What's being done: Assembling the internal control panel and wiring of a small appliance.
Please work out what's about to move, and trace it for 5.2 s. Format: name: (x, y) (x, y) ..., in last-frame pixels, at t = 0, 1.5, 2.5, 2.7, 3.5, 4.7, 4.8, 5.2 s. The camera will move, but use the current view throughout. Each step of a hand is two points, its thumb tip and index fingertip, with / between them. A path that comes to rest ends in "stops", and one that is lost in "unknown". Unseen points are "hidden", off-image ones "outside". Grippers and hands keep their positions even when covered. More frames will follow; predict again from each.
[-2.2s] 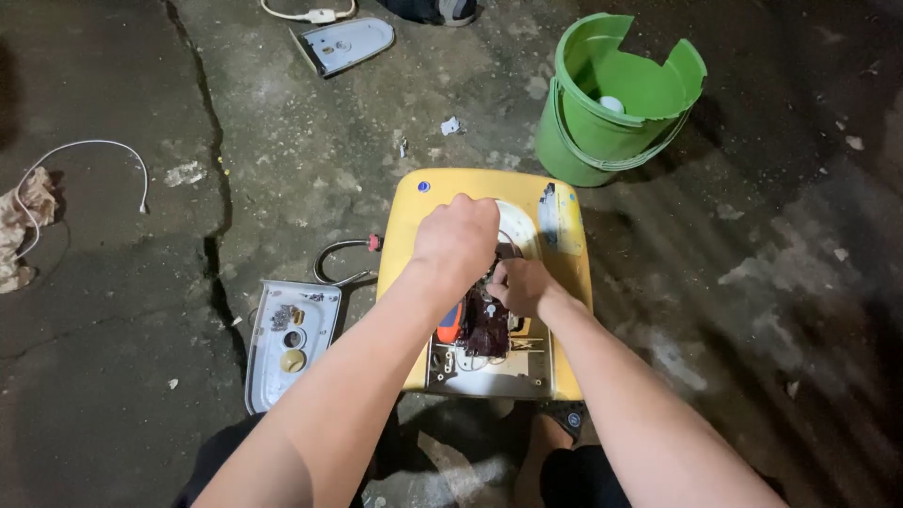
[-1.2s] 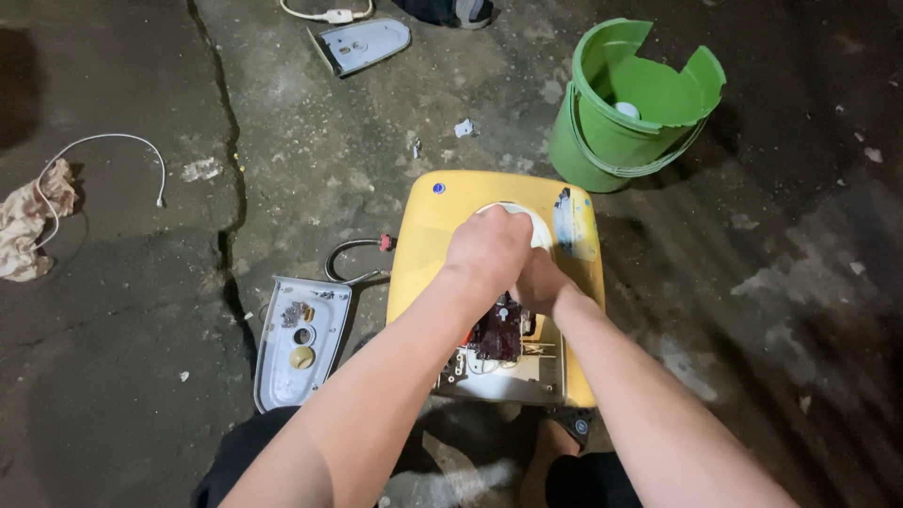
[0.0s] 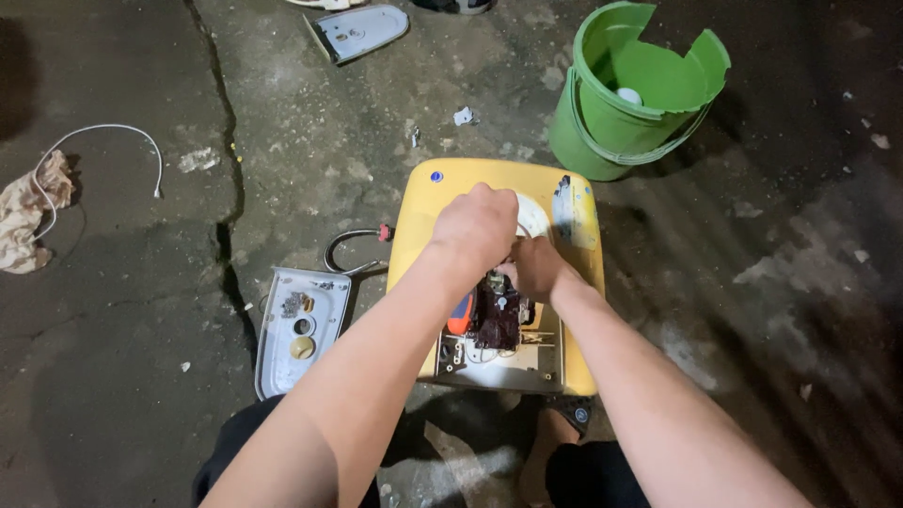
left hand: (489, 215)/(498, 219) (559, 258)/(548, 250) (507, 255)/(517, 242) (500, 252)/(502, 248) (508, 238)/(516, 240) (505, 241)/(502, 237) (504, 243)/(502, 238) (503, 246)/(505, 246)
right hand: (500, 271)/(514, 271) (557, 296)/(545, 287) (521, 270)/(516, 282) (513, 267)/(510, 278) (518, 265)/(520, 269) (516, 266)/(514, 267) (517, 264)/(511, 262) (518, 269)/(513, 269)

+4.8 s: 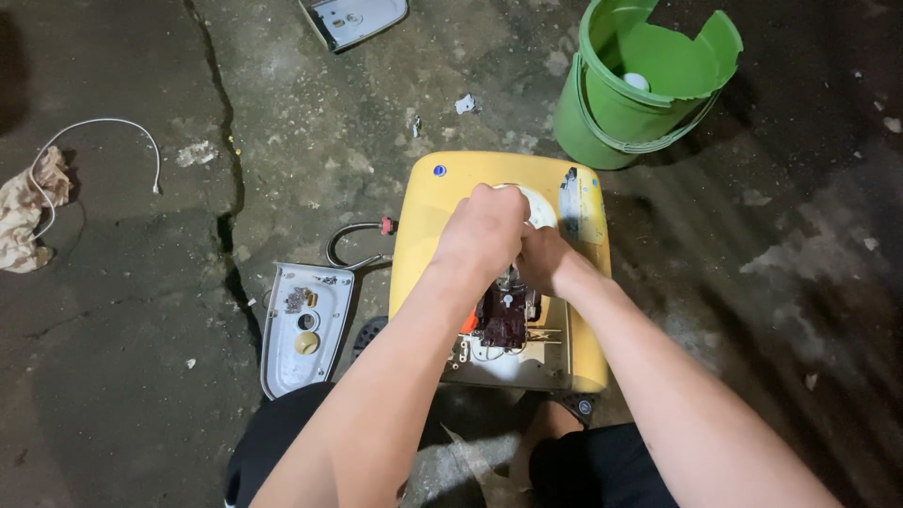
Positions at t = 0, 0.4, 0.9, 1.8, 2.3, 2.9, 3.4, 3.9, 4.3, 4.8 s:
small metal wrench: hidden hidden hidden hidden hidden hidden hidden (484, 216) (497, 228) (494, 236)
left hand: (513, 235)/(510, 230) (511, 238)/(513, 238) (501, 237)/(502, 236) (495, 230)/(500, 235) (500, 232)/(502, 229) (502, 227)/(506, 227) (498, 222)/(503, 228) (477, 211)/(482, 200) (491, 236)/(499, 228) (496, 269)/(501, 265)
right hand: (523, 256)/(517, 254) (524, 261)/(519, 261) (525, 259)/(531, 266) (527, 263)/(534, 265) (522, 264)/(528, 267) (518, 255)/(521, 253) (526, 257)/(524, 264) (533, 256)/(522, 236) (523, 293)/(525, 284) (500, 409)/(500, 401)

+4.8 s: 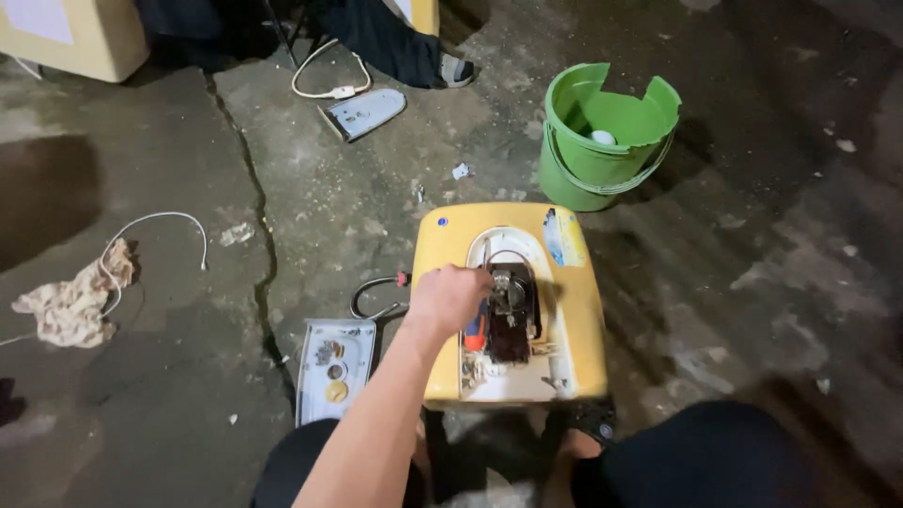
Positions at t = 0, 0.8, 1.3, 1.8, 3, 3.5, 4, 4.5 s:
small metal wrench: (476, 268) (470, 277) (490, 276) (493, 265) (497, 263) (496, 264) (495, 259) (468, 238)
left hand: (480, 294)/(485, 292) (463, 285)/(465, 273) (491, 279)/(494, 271) (494, 268)/(494, 262) (493, 268)/(494, 261) (490, 264)/(497, 259) (492, 264)/(499, 254) (463, 230)/(458, 216)
right hand: (494, 414)/(495, 409) (484, 396)/(498, 401) (510, 317)/(508, 306) (498, 298)/(491, 295) (495, 293)/(493, 287) (494, 292)/(491, 286) (495, 290)/(495, 288) (514, 311)/(513, 304)

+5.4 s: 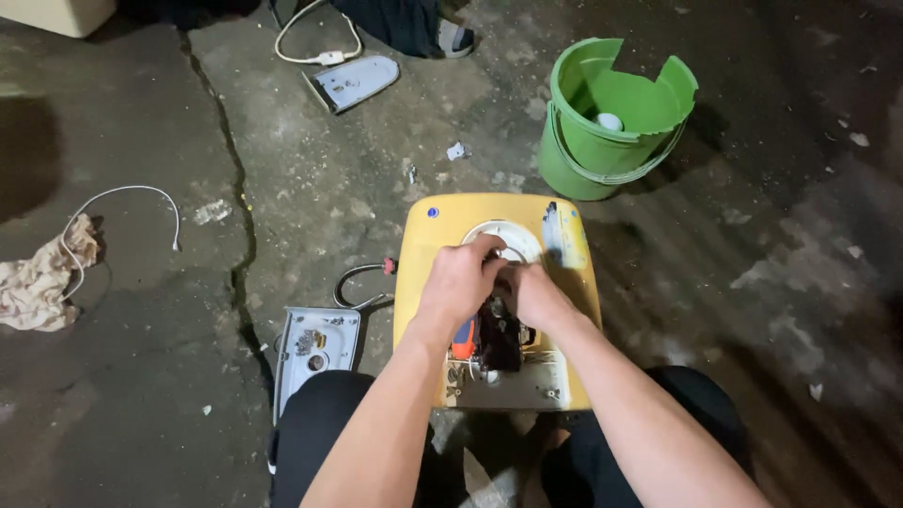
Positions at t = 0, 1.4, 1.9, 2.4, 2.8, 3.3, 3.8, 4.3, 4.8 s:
left hand: (498, 265)/(500, 250) (500, 267)/(504, 253) (502, 267)/(502, 255) (496, 269)/(503, 253) (501, 266)/(499, 258) (502, 264)/(498, 257) (382, 238)/(395, 242) (427, 404)/(380, 363) (456, 407)/(397, 359)
right hand: (502, 288)/(498, 289) (500, 294)/(501, 291) (500, 293)/(504, 290) (502, 296)/(505, 291) (505, 288)/(512, 290) (501, 294)/(498, 287) (516, 311)/(554, 271) (564, 386)/(578, 365) (576, 390)/(611, 321)

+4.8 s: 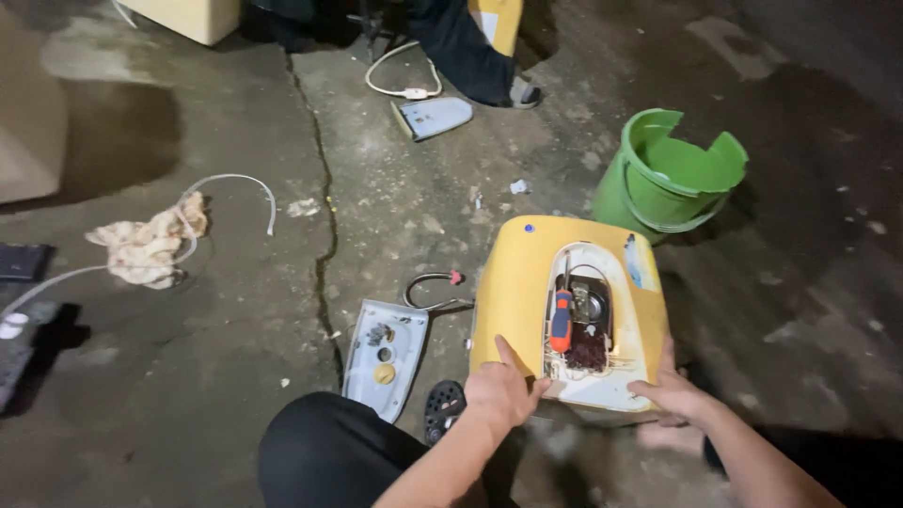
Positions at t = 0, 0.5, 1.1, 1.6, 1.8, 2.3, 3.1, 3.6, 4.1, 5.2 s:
yellow water heater: (573, 315) (561, 310) (571, 315) (561, 316) (568, 321) (586, 341) (590, 355) (598, 349) stops
small metal wrench: hidden hidden hidden hidden hidden hidden hidden (629, 291) (636, 309) (651, 323)
left hand: (544, 379)/(491, 337) (535, 373)/(475, 334) (538, 383)/(476, 337) (551, 388)/(481, 359) (546, 393)/(481, 358) (554, 414)/(503, 383) (563, 437)/(515, 407) (643, 281)/(648, 296) (643, 314)/(631, 311) (656, 323)/(636, 325)
right hand: (634, 389)/(665, 334) (605, 378)/(626, 357) (620, 379)/(657, 336) (615, 370)/(645, 321) (621, 385)/(653, 337) (643, 424)/(677, 370) (642, 423)/(683, 380) (600, 350)/(602, 338) (613, 356)/(604, 340) (607, 350)/(604, 355)

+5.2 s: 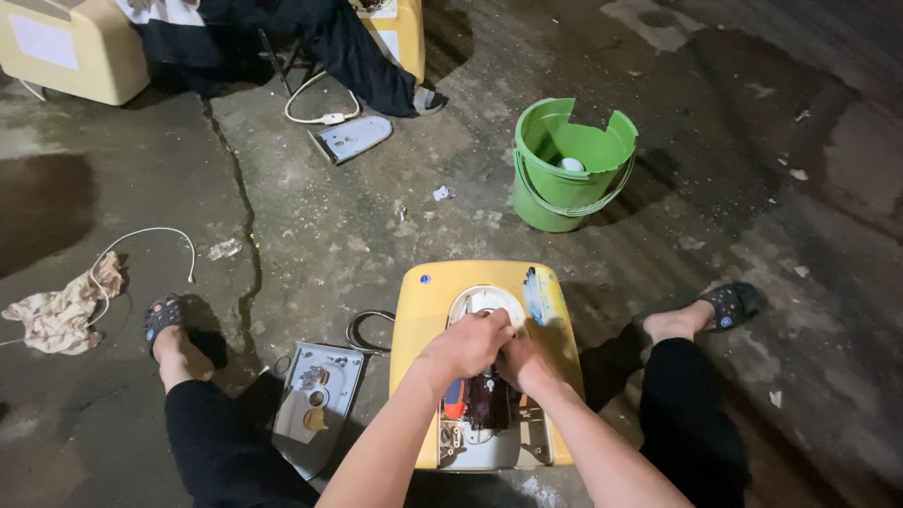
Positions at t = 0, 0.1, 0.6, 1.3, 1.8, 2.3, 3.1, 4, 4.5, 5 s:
left hand: (510, 330)/(501, 333) (511, 329)/(504, 333) (510, 336)/(499, 334) (504, 321)/(496, 321) (495, 322)/(486, 323) stops
right hand: (504, 355)/(505, 359) (499, 353)/(503, 357) (505, 356)/(506, 351) (502, 349)/(501, 342) (500, 351)/(499, 349) (500, 356)/(497, 346) (497, 361)/(495, 351) (500, 351)/(493, 342) (492, 344)/(490, 340) (497, 344)/(494, 347)

